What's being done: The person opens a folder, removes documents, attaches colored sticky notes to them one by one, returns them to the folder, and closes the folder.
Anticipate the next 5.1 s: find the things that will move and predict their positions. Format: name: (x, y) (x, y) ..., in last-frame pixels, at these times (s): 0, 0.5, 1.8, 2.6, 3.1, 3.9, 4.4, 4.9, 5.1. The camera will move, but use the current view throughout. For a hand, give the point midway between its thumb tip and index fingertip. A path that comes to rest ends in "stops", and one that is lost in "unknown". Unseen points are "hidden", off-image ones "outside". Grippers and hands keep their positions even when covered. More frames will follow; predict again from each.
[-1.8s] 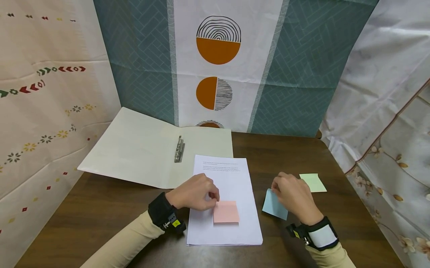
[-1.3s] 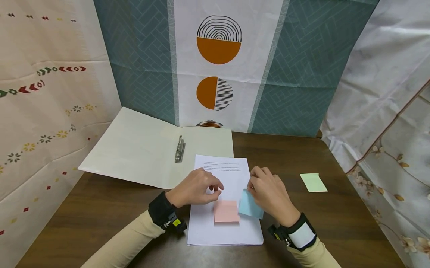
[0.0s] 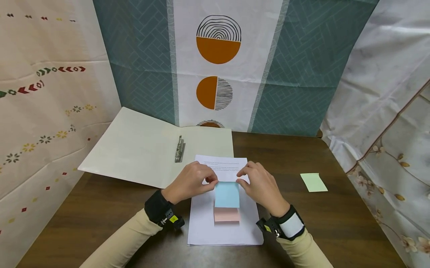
blue sticky note: (227, 194) (225, 192) (214, 186) (213, 189) stops
left hand: (214, 183) (212, 181) (200, 175) (199, 179) stops
right hand: (237, 182) (235, 184) (223, 178) (222, 181) (223, 180) (212, 188) (219, 188) (213, 191) (219, 190)

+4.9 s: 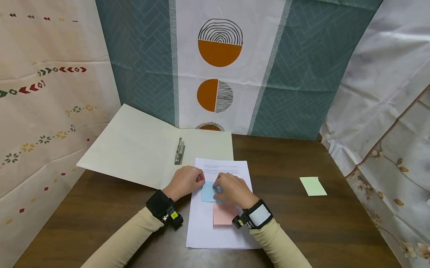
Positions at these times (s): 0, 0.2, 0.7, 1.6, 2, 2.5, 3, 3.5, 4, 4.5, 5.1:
blue sticky note: (210, 192) (213, 192) (213, 192) (212, 192) (212, 192) (212, 192) (212, 192) (213, 191) (216, 190) (234, 187) (254, 187)
white sheet with a few lines of text: (223, 199) (223, 199) (223, 199) (223, 199) (223, 199) (223, 199) (224, 200) (224, 198) (227, 197) (247, 195) (266, 196)
right hand: (213, 193) (218, 193) (220, 192) (223, 184) (240, 168) (239, 176) (236, 180) (241, 178) (246, 177) (263, 176) (281, 177)

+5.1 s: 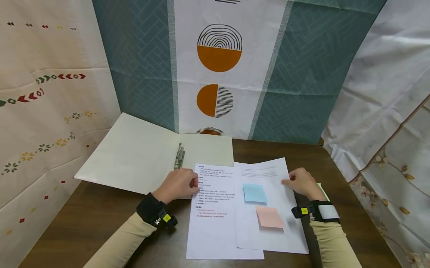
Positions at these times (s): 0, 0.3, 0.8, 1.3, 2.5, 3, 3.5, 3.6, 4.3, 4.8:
green sticky note: (322, 191) (322, 191) (322, 191) hidden (312, 192) (313, 195) (314, 186) (313, 184) (293, 179) (273, 177)
right hand: (283, 183) (285, 185) (286, 183) (295, 179) (309, 184) (314, 187) (321, 180) (321, 179) (302, 173) (281, 172)

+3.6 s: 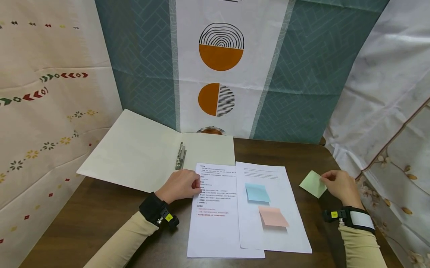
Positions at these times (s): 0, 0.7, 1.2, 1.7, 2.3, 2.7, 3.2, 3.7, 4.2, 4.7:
green sticky note: (314, 184) (295, 178) (275, 176) (253, 178) (226, 185) (222, 186) (220, 188) (221, 182) (219, 178) (219, 178)
left hand: (197, 190) (197, 189) (197, 188) (197, 188) (201, 182) (206, 177) (213, 177) (214, 174) (210, 169) (211, 169)
right hand: (322, 179) (303, 173) (282, 171) (257, 171) (230, 177) (224, 179) (223, 180) (223, 174) (231, 170) (229, 173)

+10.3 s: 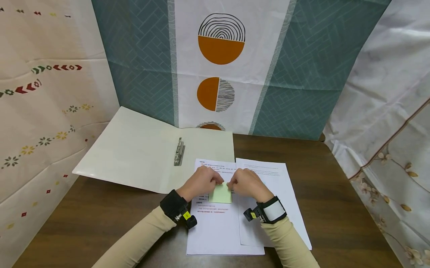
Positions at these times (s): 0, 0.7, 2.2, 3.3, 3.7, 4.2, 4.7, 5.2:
left hand: (216, 181) (208, 179) (209, 184) (209, 183) (209, 182) (208, 182) (207, 180) (196, 171)
right hand: (229, 188) (228, 189) (241, 167) (283, 181) (284, 187) (285, 190) (292, 188) (288, 184)

